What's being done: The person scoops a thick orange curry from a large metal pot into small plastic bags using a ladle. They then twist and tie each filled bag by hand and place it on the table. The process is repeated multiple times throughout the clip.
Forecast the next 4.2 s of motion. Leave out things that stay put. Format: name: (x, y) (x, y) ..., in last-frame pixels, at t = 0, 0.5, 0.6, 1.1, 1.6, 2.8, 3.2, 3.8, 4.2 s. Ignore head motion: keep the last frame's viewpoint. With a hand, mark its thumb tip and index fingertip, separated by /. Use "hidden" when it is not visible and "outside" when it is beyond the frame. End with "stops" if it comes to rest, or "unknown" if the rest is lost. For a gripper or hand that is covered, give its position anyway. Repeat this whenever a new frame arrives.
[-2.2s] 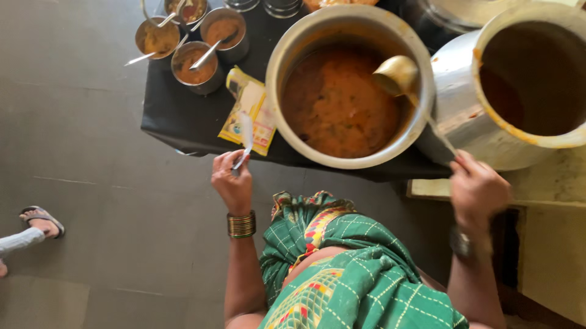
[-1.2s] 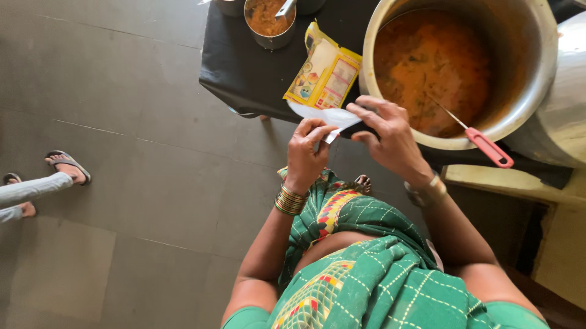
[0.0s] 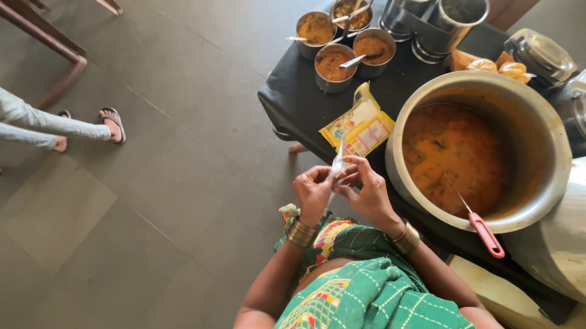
steel ladle with pink handle: (468, 208) (468, 208) (468, 208) (468, 208) (468, 208) (459, 189) (484, 170) (462, 204) (492, 173)
small clear plastic bag: (338, 164) (333, 176) (328, 179) (334, 165) (364, 198) (397, 202) (322, 181) (313, 186) (312, 185)
left hand: (334, 172)/(334, 170) (321, 191)/(326, 169) (320, 189)/(324, 178) (315, 178)/(304, 159) (328, 186)/(335, 181) (365, 203)/(371, 182) (302, 181)/(308, 172) (299, 185)/(302, 179) (300, 182)/(302, 177)
right hand: (339, 186)/(346, 159) (344, 183)/(335, 169) (343, 183)/(337, 167) (368, 176)/(378, 150) (395, 191)/(392, 184) (465, 207)/(475, 208) (492, 196)/(500, 194) (481, 218)/(481, 214) (505, 196)/(501, 198)

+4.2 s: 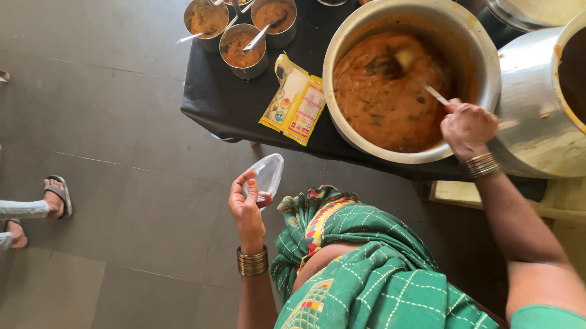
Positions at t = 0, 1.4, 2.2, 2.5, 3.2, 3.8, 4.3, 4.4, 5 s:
steel ladle with pink handle: (435, 93) (420, 137) (407, 129) (409, 130) (460, 134) (431, 130) (450, 115) (445, 115) (440, 123)
small clear plastic bag: (266, 177) (283, 166) (288, 151) (313, 118) (346, 102) (357, 91) (355, 89) (356, 87) (349, 88)
left hand: (251, 180)/(253, 173) (269, 168)/(270, 163) (271, 153)/(273, 146) (313, 129)/(299, 113) (373, 111)/(357, 82) (370, 103)/(341, 76) (367, 102)/(339, 73) (367, 100)/(339, 71) (359, 101)/(333, 70)
right hand: (453, 112)/(451, 115) (437, 148)/(439, 147) (422, 140)/(424, 138) (436, 151)/(432, 150) (508, 182)/(503, 165) (477, 191)/(469, 169) (477, 158)/(481, 148) (470, 147)/(476, 136) (467, 151)/(471, 145)

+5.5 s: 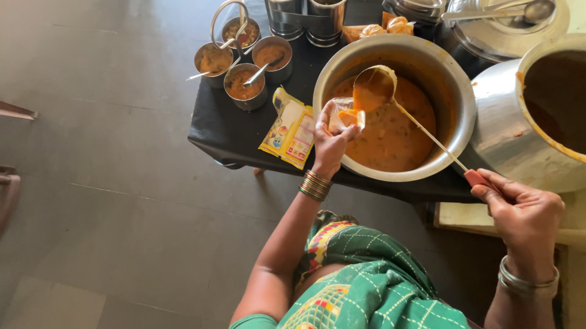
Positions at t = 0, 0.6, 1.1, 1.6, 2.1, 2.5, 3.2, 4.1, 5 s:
steel ladle with pink handle: (432, 138) (425, 140) (408, 150) (400, 163) stops
small clear plastic bag: (347, 116) (349, 120) (350, 128) (356, 145) (359, 144) (364, 144) (339, 150) (296, 144) (296, 184)
left hand: (355, 127)/(334, 104) (357, 129)/(336, 105) (351, 145)/(337, 111) (350, 156)/(349, 133) (332, 134)/(336, 130) (347, 139)/(348, 131) (325, 150)/(327, 145) (281, 151)/(285, 146) (289, 190)/(293, 196)
right hand: (479, 187)/(482, 169) (464, 177)/(464, 170) (409, 155)/(418, 140) (376, 124)/(374, 129) (383, 124)/(384, 129) (388, 126)/(388, 130) (358, 144)/(349, 138) (320, 144)/(312, 144) (311, 169)/(311, 165)

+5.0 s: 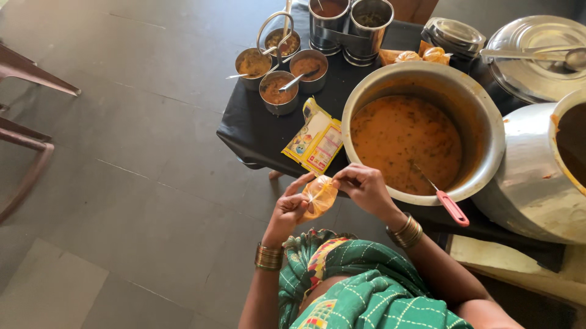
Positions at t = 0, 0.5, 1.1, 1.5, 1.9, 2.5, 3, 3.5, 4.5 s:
small clear plastic bag: (319, 196) (319, 205) (324, 203) (312, 219) (321, 220) (327, 218) (331, 220) (327, 224) (326, 204)
left hand: (310, 202)/(314, 208) (309, 202)/(314, 210) (307, 217)/(312, 215) (313, 213)/(318, 213) (322, 216)/(323, 208) (331, 216)/(328, 206) (332, 222)/(330, 211) (326, 216)/(334, 221) (319, 222)/(322, 207)
right hand: (335, 184)/(336, 180) (323, 197)/(322, 190) (329, 198)/(324, 194) (318, 232)/(309, 228) (326, 203)/(326, 203) (332, 205)/(335, 204) (334, 211)/(335, 208) (333, 224)/(332, 215) (343, 194)/(342, 194)

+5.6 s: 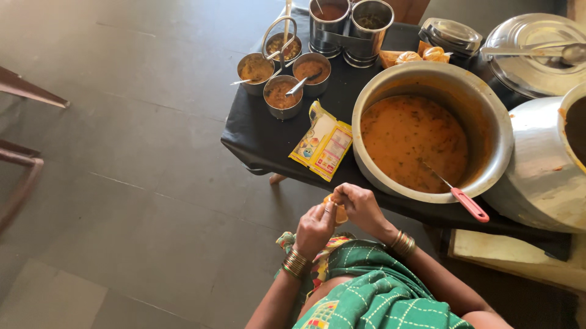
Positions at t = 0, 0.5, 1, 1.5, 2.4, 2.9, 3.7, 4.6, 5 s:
small clear plastic bag: (336, 209) (312, 193) (309, 175) (328, 139) (362, 89) (368, 80) stops
small clear plastic bag: hidden hidden hidden hidden hidden hidden (345, 123) (389, 190) (374, 164)
left hand: (333, 214)/(332, 201) (319, 207)/(319, 203) (319, 196)/(324, 197) (307, 171)/(310, 172) (358, 125)/(358, 122) (327, 173)/(331, 166) (328, 129)/(327, 124) (354, 189)/(356, 186) (347, 172)/(345, 172)
right hand: (340, 199)/(338, 195) (326, 208)/(325, 195) (325, 203)/(321, 194) (331, 178)/(330, 173) (366, 178)/(368, 173) (361, 178)/(363, 173) (358, 156)/(380, 133) (425, 182)/(423, 181) (374, 181)/(396, 162)

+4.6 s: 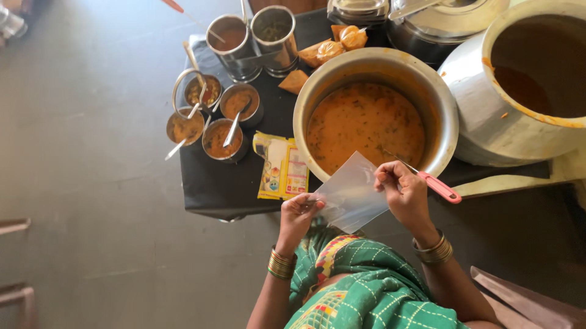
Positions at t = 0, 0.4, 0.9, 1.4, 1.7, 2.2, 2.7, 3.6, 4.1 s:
steel ladle with pink handle: (415, 170) (415, 170) (415, 170) (415, 170) (415, 170) (415, 170) (415, 170) (418, 169) (402, 154)
small clear plastic bag: (353, 193) (328, 178) (315, 184) (302, 180) (300, 173) (325, 202) (329, 197) (323, 181) (283, 152)
left hand: (322, 202)/(323, 198) (307, 191)/(306, 190) (299, 200)/(292, 177) (300, 194)/(294, 175) (286, 192)/(278, 168) (302, 197)/(305, 192) (308, 198)/(311, 191) (293, 193)/(305, 184) (283, 165)/(274, 145)
right hand: (380, 175)/(378, 175) (333, 199)/(345, 175) (326, 192)/(321, 180) (314, 203)/(323, 177) (337, 182)/(342, 165) (346, 192)/(350, 184) (353, 190)/(359, 186) (427, 179)/(440, 177) (424, 168)/(427, 170)

